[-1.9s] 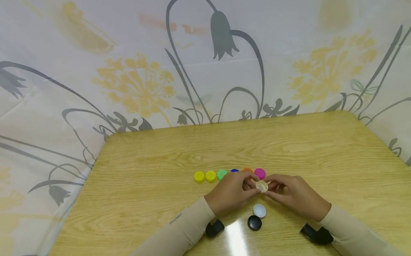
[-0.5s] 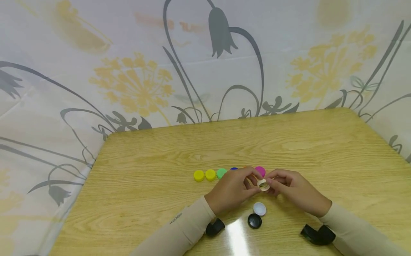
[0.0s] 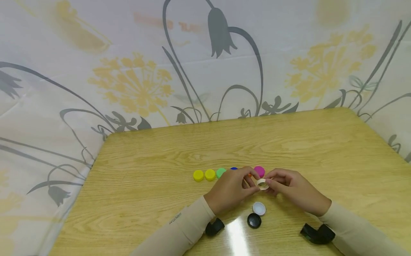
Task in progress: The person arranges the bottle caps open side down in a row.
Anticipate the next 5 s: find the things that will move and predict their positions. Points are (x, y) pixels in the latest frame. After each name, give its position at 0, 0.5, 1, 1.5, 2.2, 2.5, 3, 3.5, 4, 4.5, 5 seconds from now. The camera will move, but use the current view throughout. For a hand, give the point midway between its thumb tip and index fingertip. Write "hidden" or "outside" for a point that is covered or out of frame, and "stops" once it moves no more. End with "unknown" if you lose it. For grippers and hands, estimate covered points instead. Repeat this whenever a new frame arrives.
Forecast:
cream bottle cap with printed top: (263, 184) (263, 178) (269, 171) (272, 166) (273, 168) (273, 169) stops
left hand: (260, 184) (262, 177) (268, 170) (271, 167) (273, 167) (274, 168) (274, 168) (275, 169) (273, 169) (268, 168) (256, 182)
right hand: (265, 181) (267, 176) (272, 170) (274, 166) (275, 168) (275, 169) (276, 170) (275, 171) (275, 172) (273, 171) (262, 191)

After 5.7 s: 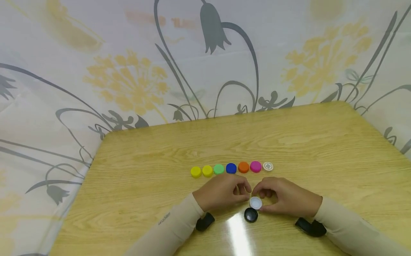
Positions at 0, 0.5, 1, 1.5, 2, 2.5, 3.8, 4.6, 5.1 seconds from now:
white bottle cap with blue label: (256, 203) (255, 200) (254, 199) (255, 199) (255, 194) (255, 185) (254, 183) (253, 184) (255, 179)
left hand: (251, 195) (251, 199) (251, 199) (251, 199) (253, 193) (253, 184) (254, 181) (252, 186) (255, 179)
right hand: (255, 202) (255, 201) (255, 201) (255, 201) (255, 196) (255, 187) (256, 181) stops

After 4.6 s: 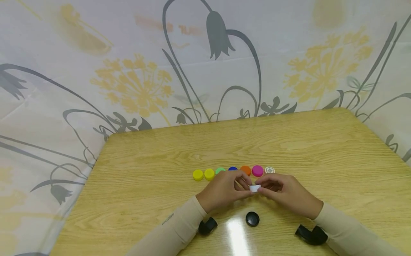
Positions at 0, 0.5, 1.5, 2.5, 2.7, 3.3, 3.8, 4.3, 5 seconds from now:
white bottle cap with blue label: (255, 188) (257, 183) (276, 164) (281, 169) stops
left hand: (254, 190) (257, 183) (276, 164) (282, 168) (283, 169) (282, 169) (274, 166) (254, 186) (250, 212)
right hand: (257, 186) (258, 183) (276, 165) (281, 168) (281, 169) (281, 170) (284, 164) (269, 178) (256, 213)

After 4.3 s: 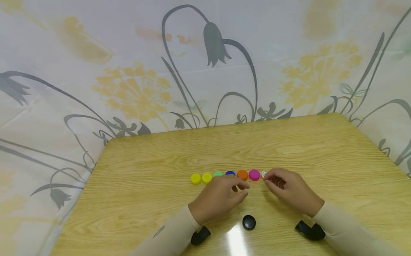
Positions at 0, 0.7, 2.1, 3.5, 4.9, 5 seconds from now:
black bottle cap: (249, 223) (249, 223) (247, 218) (244, 204) stops
left hand: (250, 189) (246, 216) (246, 218) (244, 203) stops
right hand: (265, 182) (252, 217) (249, 218) (248, 201) stops

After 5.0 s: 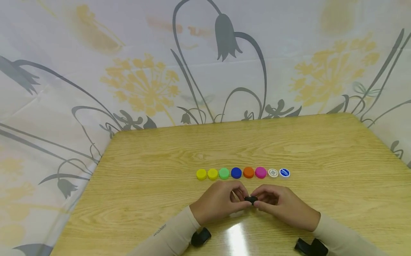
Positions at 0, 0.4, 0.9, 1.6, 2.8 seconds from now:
black bottle cap: (250, 200) (258, 190) (275, 171) (289, 165) (295, 170)
left hand: (250, 201) (257, 190) (274, 171) (284, 162) (288, 168)
right hand: (254, 199) (259, 190) (276, 173) (288, 165) (294, 170)

